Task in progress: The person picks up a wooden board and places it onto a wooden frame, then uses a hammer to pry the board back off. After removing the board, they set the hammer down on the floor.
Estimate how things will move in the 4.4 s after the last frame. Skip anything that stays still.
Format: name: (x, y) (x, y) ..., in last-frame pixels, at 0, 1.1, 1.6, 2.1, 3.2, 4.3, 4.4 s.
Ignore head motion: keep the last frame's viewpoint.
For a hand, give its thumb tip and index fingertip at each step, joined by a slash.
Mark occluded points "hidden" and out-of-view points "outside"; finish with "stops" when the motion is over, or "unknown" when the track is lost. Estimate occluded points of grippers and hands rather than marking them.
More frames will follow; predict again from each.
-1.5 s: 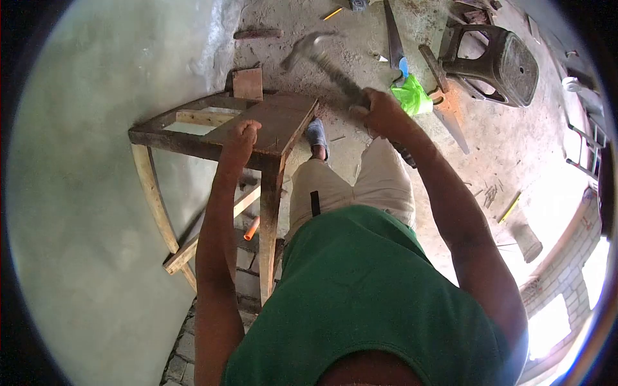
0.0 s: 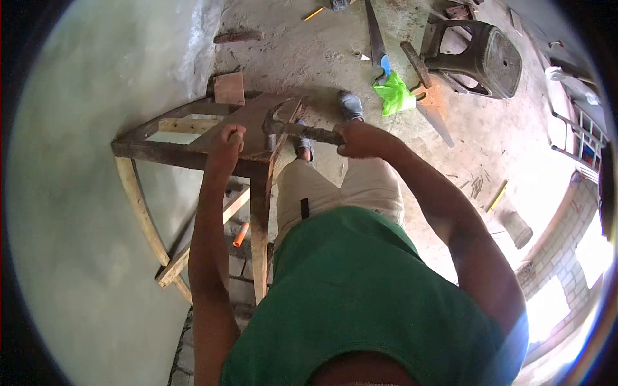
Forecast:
claw hammer with wrapped handle: (315, 134) (314, 167) (346, 153) (347, 123) (308, 101) (354, 82) (355, 84)
left hand: (241, 130)/(243, 129) (248, 119)/(247, 118) (233, 92)/(239, 93) (255, 90)/(239, 94) (260, 101)/(242, 106) (350, 79)/(351, 93) (351, 81)/(350, 93)
right hand: (341, 147)/(341, 136) (328, 181)/(331, 175) (348, 166)/(356, 163) (349, 120)/(344, 132) (308, 105)/(313, 111) (348, 90)/(351, 93) (349, 91)/(353, 93)

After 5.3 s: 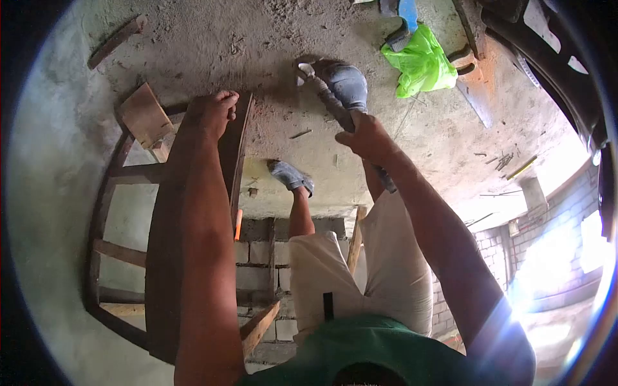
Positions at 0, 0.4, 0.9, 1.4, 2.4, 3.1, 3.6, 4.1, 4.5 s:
claw hammer with wrapped handle: (340, 113) (308, 101) (268, 88) (261, 90) (284, 138) (259, 70) (266, 85) (268, 101) (268, 106)
left hand: (236, 94)/(240, 97) (241, 89)/(239, 90) (245, 89)/(241, 89) (245, 90)/(243, 92) (175, 129)/(173, 134) stops
right hand: (339, 133)/(351, 119) (314, 132)/(320, 125) (280, 105)/(278, 95) (267, 110)/(276, 104) (283, 139)/(279, 147) (261, 89)/(268, 81) (267, 99)/(272, 90) (278, 111)/(278, 113) (273, 114)/(274, 109)

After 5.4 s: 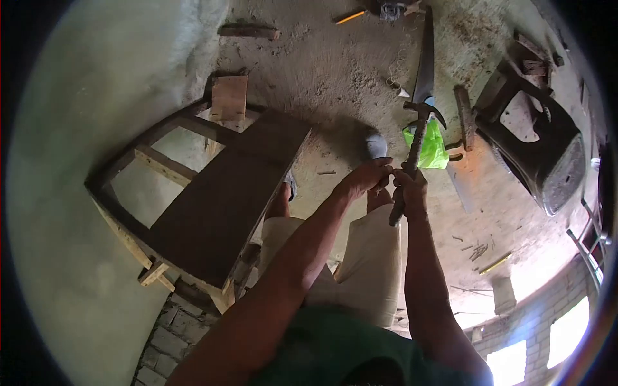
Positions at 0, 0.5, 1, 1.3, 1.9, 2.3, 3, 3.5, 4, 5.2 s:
claw hammer with wrapped handle: (414, 154) (415, 174) (379, 141) (367, 59) (341, 85) (321, 96) (287, 99) (285, 104) (294, 96) (287, 113)
left hand: (393, 166)/(398, 167) (393, 177)/(399, 169) (365, 142)/(365, 138) (324, 82)/(329, 83) (270, 91)/(270, 94) (269, 105)/(268, 107) (271, 106)/(271, 107) (270, 106)/(270, 108) (260, 112)/(257, 118) (262, 116)/(258, 121)
right hand: (398, 170)/(399, 164) (396, 194)/(398, 183) (356, 155)/(360, 150) (346, 72)/(355, 75) (335, 99)/(341, 100) (322, 102)/(329, 106) (284, 104)/(291, 107) (283, 108)/(291, 112) (290, 101)/(297, 104) (281, 126)/(285, 119)

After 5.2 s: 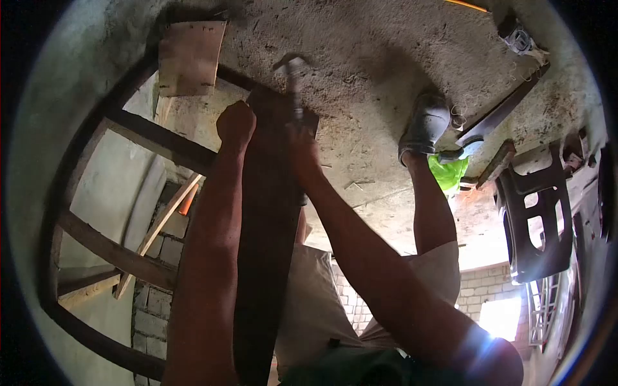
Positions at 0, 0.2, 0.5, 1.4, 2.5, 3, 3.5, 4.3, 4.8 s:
claw hammer with wrapped handle: (296, 114) (288, 108) (290, 108) (517, 265) (395, 333) (376, 354) (406, 319) outside outside
left hand: (248, 105)/(241, 110) (249, 101)/(240, 108) (246, 101)/(240, 110) (182, 165)/(183, 155) (199, 346)/(196, 341) (192, 359)/(192, 357) outside outside outside
right hand: (284, 138)/(292, 123) (289, 131)/(295, 122) (285, 127)/(292, 112) (517, 258)/(507, 267) (396, 340)/(398, 340) (375, 354)/(375, 354) (402, 321)/(402, 325) outside outside

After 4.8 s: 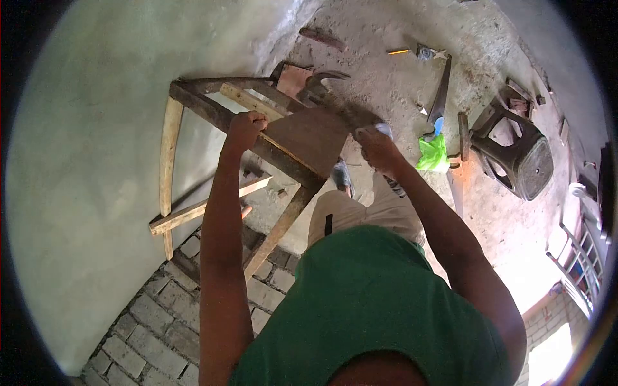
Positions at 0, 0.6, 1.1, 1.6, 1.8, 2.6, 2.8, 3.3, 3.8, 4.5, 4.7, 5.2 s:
claw hammer with wrapped handle: (348, 118) (315, 129) (339, 95) (342, 102) (322, 124) (308, 141) (344, 101) (309, 140) (392, 129) (384, 120) (359, 110) (333, 107)
left hand: (266, 123)/(265, 119) (266, 123)/(265, 123) (235, 111)/(236, 108) (237, 104)/(236, 101) (236, 102)/(234, 98) (236, 105)/(233, 100) (236, 104)/(234, 99) (236, 104)/(232, 99) (261, 68)/(259, 74) (296, 102)/(295, 101) (296, 108)/(296, 107) (296, 109)/(295, 108)
right hand: (356, 144)/(356, 132) (334, 150)/(323, 135) (338, 119)/(340, 119) (336, 129)/(330, 115) (328, 145)/(321, 134) (312, 155)/(323, 159) (344, 137)/(343, 121) (315, 153)/(329, 160) (391, 124)/(392, 139) (379, 131)/(382, 137) (360, 120)/(363, 123) (337, 108)/(345, 122)

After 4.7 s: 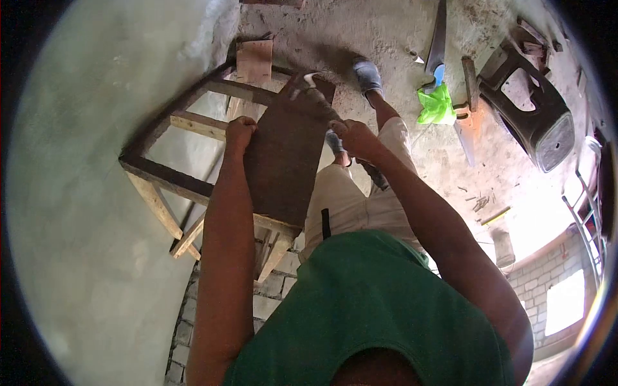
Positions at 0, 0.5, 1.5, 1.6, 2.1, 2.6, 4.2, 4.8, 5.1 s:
claw hammer with wrapped handle: (328, 114) (293, 128) (295, 117) (303, 112) (295, 133) (289, 133) (443, 161) (405, 267) (412, 271)
left hand: (254, 124)/(255, 122) (255, 126)/(254, 123) (245, 141)/(240, 145) (245, 139)/(240, 145) (245, 140)/(239, 143) (245, 140)/(240, 144) (312, 181)/(299, 166) (314, 238)/(311, 236) (300, 194)/(290, 188)
right hand: (332, 131)/(338, 128) (297, 134)/(313, 138) (301, 127)/(312, 122) (302, 130)/(311, 124) (295, 154)/(298, 135) (299, 152)/(301, 142) (436, 167)/(438, 175) (404, 269)/(403, 276) (411, 272)/(407, 278)

